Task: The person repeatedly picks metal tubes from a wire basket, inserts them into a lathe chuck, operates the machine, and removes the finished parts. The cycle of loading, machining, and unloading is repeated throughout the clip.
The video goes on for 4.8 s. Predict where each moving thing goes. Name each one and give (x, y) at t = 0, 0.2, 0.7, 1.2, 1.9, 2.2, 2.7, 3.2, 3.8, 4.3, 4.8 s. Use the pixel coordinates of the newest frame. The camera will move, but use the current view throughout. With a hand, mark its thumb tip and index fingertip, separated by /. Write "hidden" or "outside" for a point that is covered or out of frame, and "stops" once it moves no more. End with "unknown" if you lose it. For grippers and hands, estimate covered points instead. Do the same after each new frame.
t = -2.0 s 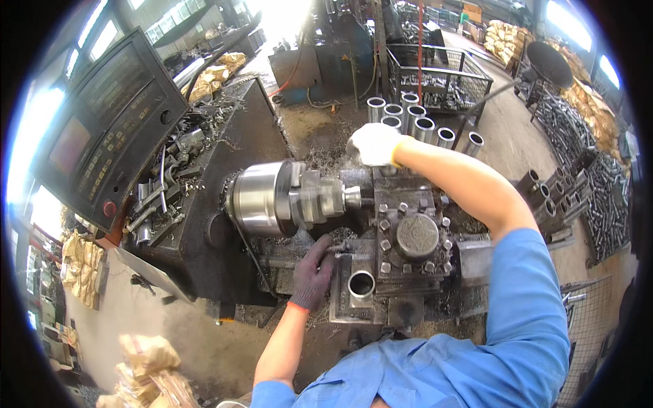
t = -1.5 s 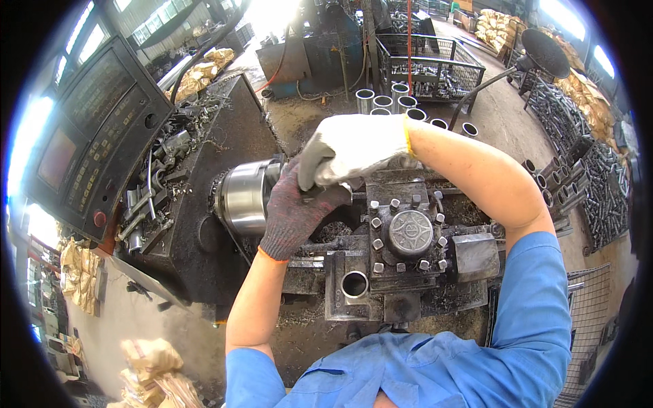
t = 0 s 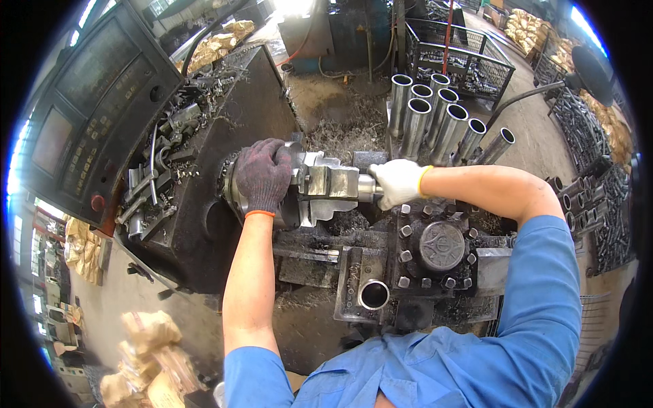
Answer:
steel tube: (367, 188) (365, 186) (415, 184) (341, 324) (427, 325) stops
steel tube: (372, 295) (372, 295) (372, 295) (372, 295) (372, 286) (323, 280) (316, 304) (331, 272) (376, 184) (366, 178) (369, 185)
metal half sleeve: hidden hidden (426, 188) (346, 322) (357, 324) (311, 290) (312, 305) (351, 288) hidden hidden hidden
metal half sleeve: hidden hidden (444, 176) (359, 315) (353, 312) (351, 311) (342, 301) (358, 264) hidden hidden hidden
left hand: (282, 148)/(279, 143) (282, 154)/(279, 146) (340, 285)/(344, 275) (340, 301)/(342, 289) (385, 291)/(366, 259) (293, 261)/(307, 248) (289, 272)/(323, 270) (282, 285)/(300, 262) (257, 312)/(264, 306) (212, 310)/(225, 315) (187, 305)/(175, 300)
right hand: (381, 204)/(381, 180) (372, 207)/(390, 198) (431, 238)/(453, 182) (349, 338)/(362, 339) (415, 323)/(428, 305) (357, 335)/(366, 317) (343, 319)/(365, 293) (373, 292)/(369, 235) (388, 206)/(383, 178) (372, 195)/(363, 170) (494, 231)/(501, 205)

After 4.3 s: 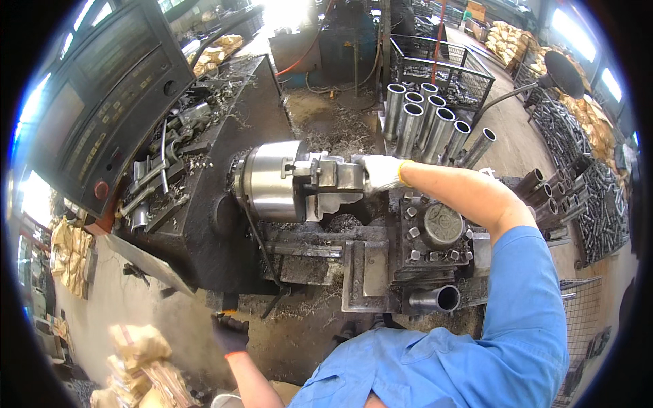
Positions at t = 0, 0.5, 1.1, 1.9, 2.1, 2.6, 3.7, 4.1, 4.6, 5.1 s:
steel tube: (435, 300) (435, 300) (435, 300) (333, 372) outside outside hidden hidden hidden hidden
left hand: (210, 316)/(224, 321) (189, 306)/(175, 301) (142, 155)/(119, 141) outside outside outside unknown
right hand: (371, 192)/(361, 171) (485, 211)/(489, 188) (500, 295)/(504, 281) (350, 358)/(342, 342) outside outside unknown

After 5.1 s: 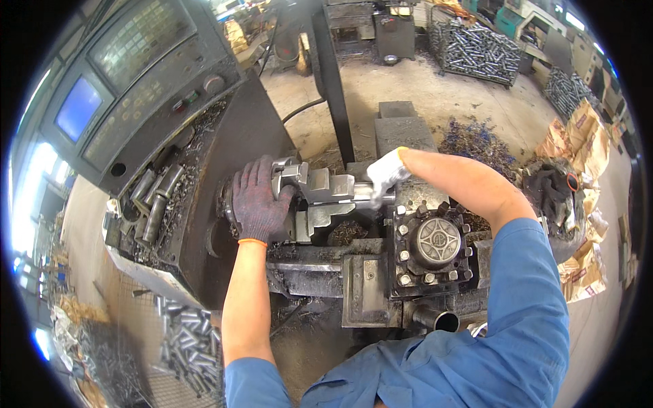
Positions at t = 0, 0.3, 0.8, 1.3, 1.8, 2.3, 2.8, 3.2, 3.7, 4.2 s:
steel tube: (436, 319) (436, 319) (436, 319) (436, 319) (436, 317) (311, 320) (349, 184) (378, 187) (370, 185) (355, 199)
steel tube: (364, 192) (379, 187) (331, 305) (444, 355) hidden hidden hidden hidden hidden hidden
metal half sleeve: hidden (396, 188) (358, 307) (334, 322) (339, 333) (311, 322) (373, 187) (390, 192) hidden hidden
metal half sleeve: hidden (393, 178) (365, 296) (369, 303) (369, 303) (362, 292) (370, 173) (388, 181) hidden hidden
left hand: (288, 192)/(267, 160) (295, 186)/(269, 156) (355, 291)/(358, 273) (320, 298)/(342, 298) (320, 310)/(347, 316) (300, 292)/(324, 295) (284, 281)/(286, 260) (251, 335)/(255, 331) (223, 326)/(232, 331) (221, 327)/(215, 322)
right hand: (371, 210)/(375, 205) (413, 192)/(410, 174) (359, 326)/(372, 282) (450, 381)/(454, 374) (420, 323)/(434, 292) (358, 302)/(368, 291) (392, 191)/(378, 153) (405, 201)/(399, 179) (385, 203)/(380, 181) (402, 213)/(401, 183)

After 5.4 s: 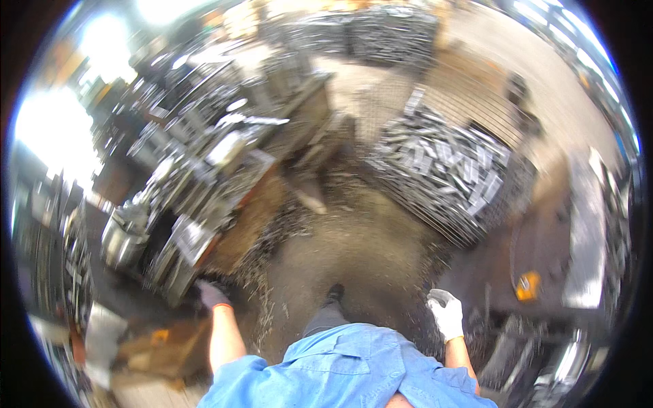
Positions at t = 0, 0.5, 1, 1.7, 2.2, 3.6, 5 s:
steel tube: hidden hidden hidden (449, 166) (440, 170) (233, 252) (171, 222)
steel tube: hidden hidden hidden hidden hidden (250, 214) (197, 199)
left hand: (211, 281)/(217, 284) (170, 353)/(171, 352) (297, 212)/(297, 210) (357, 94)/(351, 83) (351, 91)/(347, 82) (242, 248)/(241, 247) (133, 256)/(128, 251)
right hand: (429, 303)/(432, 293) (329, 257)/(331, 251) (353, 223)/(353, 221) (429, 160)/(431, 165) (435, 170)/(433, 173) (272, 229)/(263, 227) (156, 181)/(154, 185)

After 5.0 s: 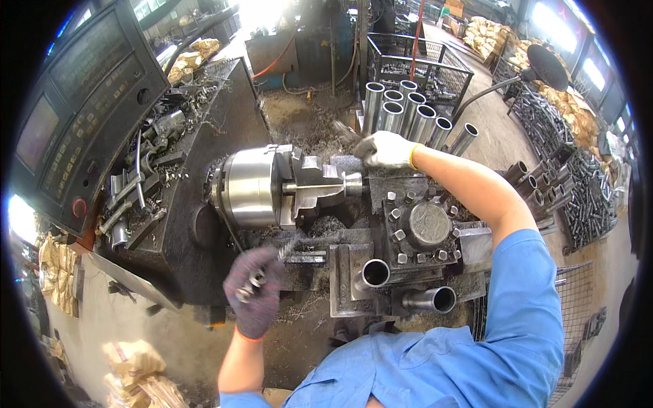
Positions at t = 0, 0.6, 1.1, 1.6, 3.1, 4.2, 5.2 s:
steel tube: (353, 185) (347, 182) (353, 185) (444, 132) (490, 233) (480, 253) (480, 253)
steel tube: (371, 277) (371, 277) (371, 277) (371, 277) (358, 262) (300, 239) (348, 184)
metal half sleeve: hidden hidden hidden (433, 148) (355, 312) (299, 258) hidden
metal half sleeve: hidden hidden hidden (447, 134) hidden (316, 241) hidden
left hand: (274, 262)/(273, 252) (278, 184)/(272, 152) (276, 182)/(270, 152) (289, 186)/(272, 150) (373, 273)/(347, 243) (251, 272)/(278, 226) (210, 331)/(221, 328)
right hand: (372, 161)/(362, 157) (355, 199)/(347, 181) (369, 200)/(363, 183) (437, 172)/(450, 122) (471, 244)/(484, 224) (321, 284)/(330, 237) (363, 200)/(354, 173)

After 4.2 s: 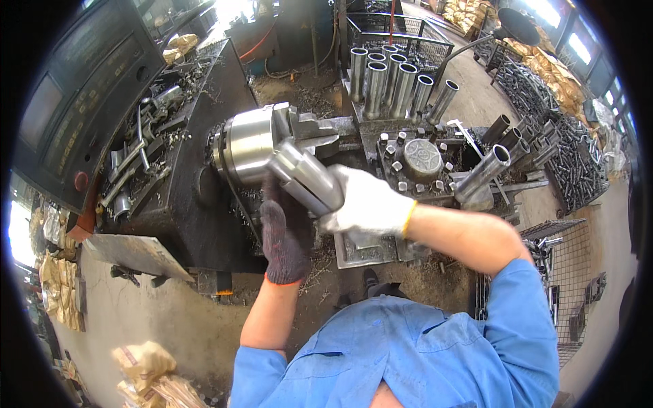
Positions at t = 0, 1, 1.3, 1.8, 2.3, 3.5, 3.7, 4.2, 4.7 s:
steel tube: (482, 173) (482, 173) (482, 173) (482, 173) (482, 173) outside outside outside outside
steel tube: (304, 178) (342, 141) (342, 139) (346, 133) (346, 133) hidden hidden hidden hidden
left hand: (260, 210)/(282, 170) (217, 308)/(227, 304) (205, 305)/(221, 308) (187, 297)/(177, 297) (113, 152)/(92, 141) outside outside (484, 404)/(494, 402) outside
right hand: (328, 221)/(331, 181) (357, 153)/(346, 132) (354, 151)/(345, 135) (453, 131)/(439, 92) (523, 196)/(525, 181) outside outside outside outside

